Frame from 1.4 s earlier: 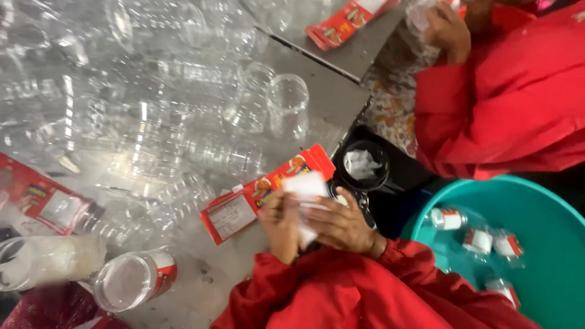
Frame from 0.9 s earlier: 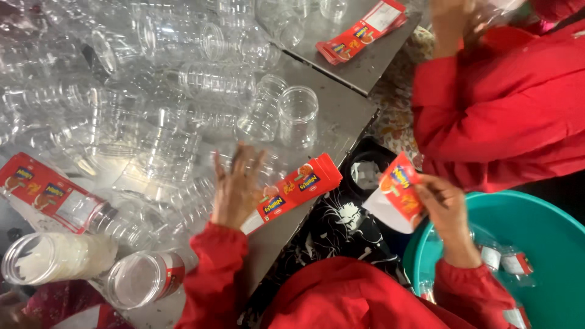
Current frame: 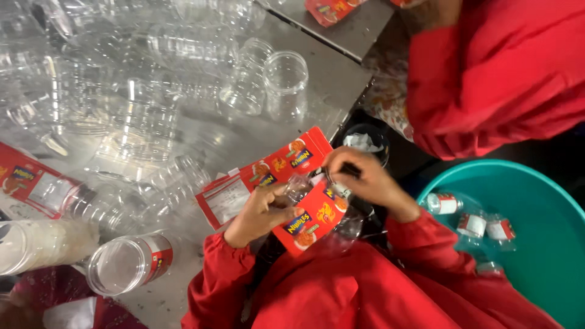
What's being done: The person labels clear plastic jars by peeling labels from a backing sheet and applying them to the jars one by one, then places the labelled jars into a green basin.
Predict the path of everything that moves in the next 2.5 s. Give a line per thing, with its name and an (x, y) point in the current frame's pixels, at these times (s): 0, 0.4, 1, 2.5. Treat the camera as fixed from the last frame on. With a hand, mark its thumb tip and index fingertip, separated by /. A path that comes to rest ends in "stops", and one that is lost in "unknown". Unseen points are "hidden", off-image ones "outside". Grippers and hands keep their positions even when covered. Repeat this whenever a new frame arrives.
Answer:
clear plastic jar: (325, 213) (334, 186) (318, 167) (507, 231)
red printed label: (312, 218) (324, 192) (309, 178) (504, 235)
left hand: (302, 216)/(307, 190) (307, 198)/(306, 180) (288, 179)/(282, 162) (280, 179)/(278, 179)
right hand: (331, 178)/(334, 173) (353, 189)/(356, 185) (333, 207)/(336, 207) (331, 181)/(332, 151)

